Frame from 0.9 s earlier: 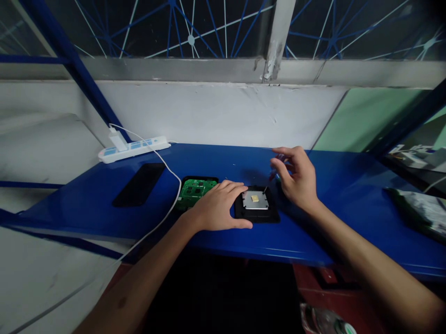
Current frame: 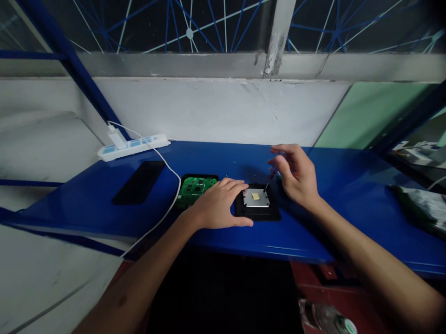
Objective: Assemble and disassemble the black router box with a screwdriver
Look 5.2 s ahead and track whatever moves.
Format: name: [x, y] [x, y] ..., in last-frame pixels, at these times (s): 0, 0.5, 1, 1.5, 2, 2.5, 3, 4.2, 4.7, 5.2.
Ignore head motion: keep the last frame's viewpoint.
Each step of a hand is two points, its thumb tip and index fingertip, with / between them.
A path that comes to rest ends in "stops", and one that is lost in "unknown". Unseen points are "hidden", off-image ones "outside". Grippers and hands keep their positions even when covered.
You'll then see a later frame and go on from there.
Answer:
small screwdriver with clear and red handle: [273, 172] [274, 170] [273, 170] [274, 170] [273, 170] [273, 170] [273, 170] [277, 169] [270, 162] [278, 162]
left hand: [254, 226]/[251, 186] [254, 225]/[251, 186] [254, 226]/[250, 186] [254, 226]/[250, 186] [254, 225]/[249, 186] [253, 225]/[249, 186] [254, 225]/[250, 186] [252, 226]/[250, 188] [258, 209]/[251, 183] [248, 188]/[243, 175]
right hand: [277, 158]/[271, 149] [284, 157]/[274, 151] [280, 156]/[277, 145] [278, 157]/[276, 145] [273, 160]/[272, 148] [274, 159]/[273, 148] [277, 158]/[275, 147] [287, 152]/[280, 143] [279, 154]/[279, 146] [283, 152]/[285, 143]

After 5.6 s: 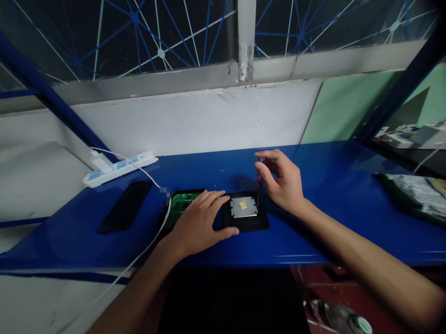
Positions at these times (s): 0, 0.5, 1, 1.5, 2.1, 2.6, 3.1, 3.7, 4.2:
small screwdriver with clear and red handle: [259, 178] [257, 183] [256, 185] [253, 188] [255, 195] stops
right hand: [258, 166]/[256, 158] [255, 168]/[253, 163] [254, 169]/[253, 164] [250, 175]/[250, 170] [256, 179]/[249, 178] [255, 174]/[247, 166] [253, 179]/[250, 171] [257, 169]/[253, 166] [253, 177]/[253, 169]

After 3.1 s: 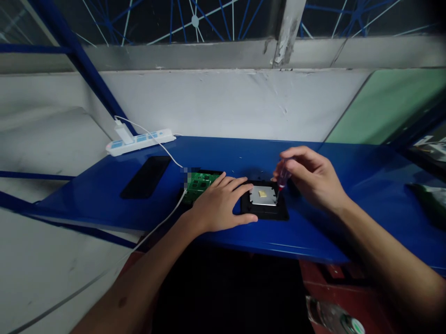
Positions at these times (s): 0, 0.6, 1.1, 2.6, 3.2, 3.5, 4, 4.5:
right hand: [285, 164]/[283, 157] [292, 156]/[286, 151] [284, 164]/[286, 155] [295, 160]/[287, 157] [286, 164]/[284, 156] [296, 162]/[285, 151] [299, 163]/[288, 152] [289, 166]/[286, 153]

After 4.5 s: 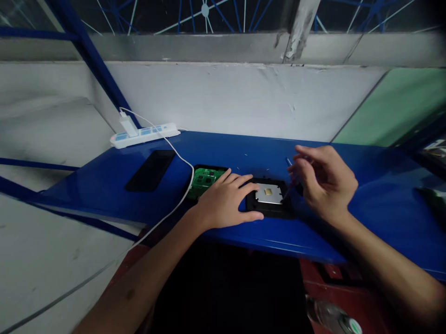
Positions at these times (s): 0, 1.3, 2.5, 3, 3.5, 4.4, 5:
small screwdriver with clear and red handle: [294, 177] [299, 169] [300, 164] [266, 169] [264, 168] [263, 171] [269, 170]
right hand: [300, 165]/[298, 150] [309, 157]/[314, 144] [303, 153]/[312, 141] [265, 162]/[270, 148] [271, 160]/[265, 149] [266, 164]/[266, 155] [260, 173]/[266, 159]

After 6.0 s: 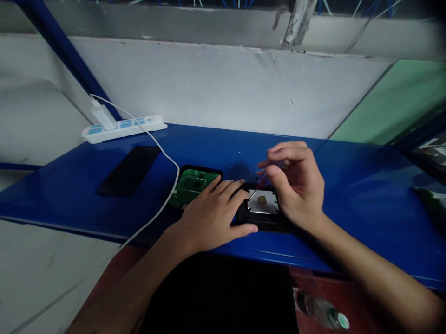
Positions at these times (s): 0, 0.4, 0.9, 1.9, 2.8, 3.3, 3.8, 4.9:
small screwdriver with clear and red handle: [263, 179] [266, 178] [265, 179] [263, 176] [265, 180] [267, 177] [266, 179] [271, 158]
left hand: [256, 228]/[249, 197] [257, 228]/[248, 198] [256, 228]/[248, 198] [256, 228]/[248, 197] [256, 228]/[248, 198] [256, 227]/[248, 197] [256, 228]/[248, 198] [266, 206]/[252, 180]
right hand: [268, 169]/[270, 159] [276, 172]/[267, 155] [267, 173]/[268, 151] [267, 174]/[268, 147] [264, 176]/[268, 157] [262, 178]/[267, 161] [269, 174]/[266, 159] [287, 150]/[287, 141]

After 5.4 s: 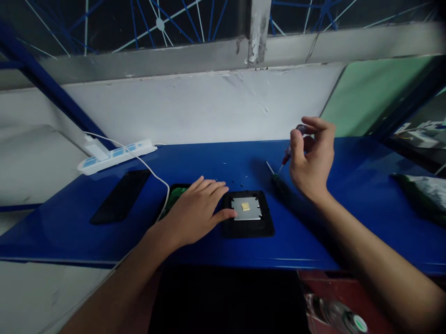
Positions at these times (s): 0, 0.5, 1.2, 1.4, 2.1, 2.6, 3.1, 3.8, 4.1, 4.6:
small screwdriver with clear and red handle: [288, 154] [289, 161] [293, 171] stops
silver metal plate with yellow pad: [246, 208] [246, 208] [245, 208] [245, 208] [245, 200] [245, 194] [243, 191] [241, 188] stops
left hand: [239, 214]/[231, 189] [235, 237]/[237, 212] [233, 237]/[232, 220] [232, 237]/[232, 218] [238, 225]/[236, 191] [242, 208]/[241, 184] [240, 202]/[237, 181] [238, 199]/[235, 178] [238, 202]/[234, 179] [245, 201]/[241, 179]
right hand: [295, 135]/[299, 122] [287, 161]/[288, 159] [248, 232]/[246, 198] [250, 226]/[248, 200] [249, 217]/[246, 195] [248, 212]/[245, 185] [247, 210]/[244, 178] [249, 203]/[245, 174] [247, 206]/[247, 177] [243, 212]/[242, 172]

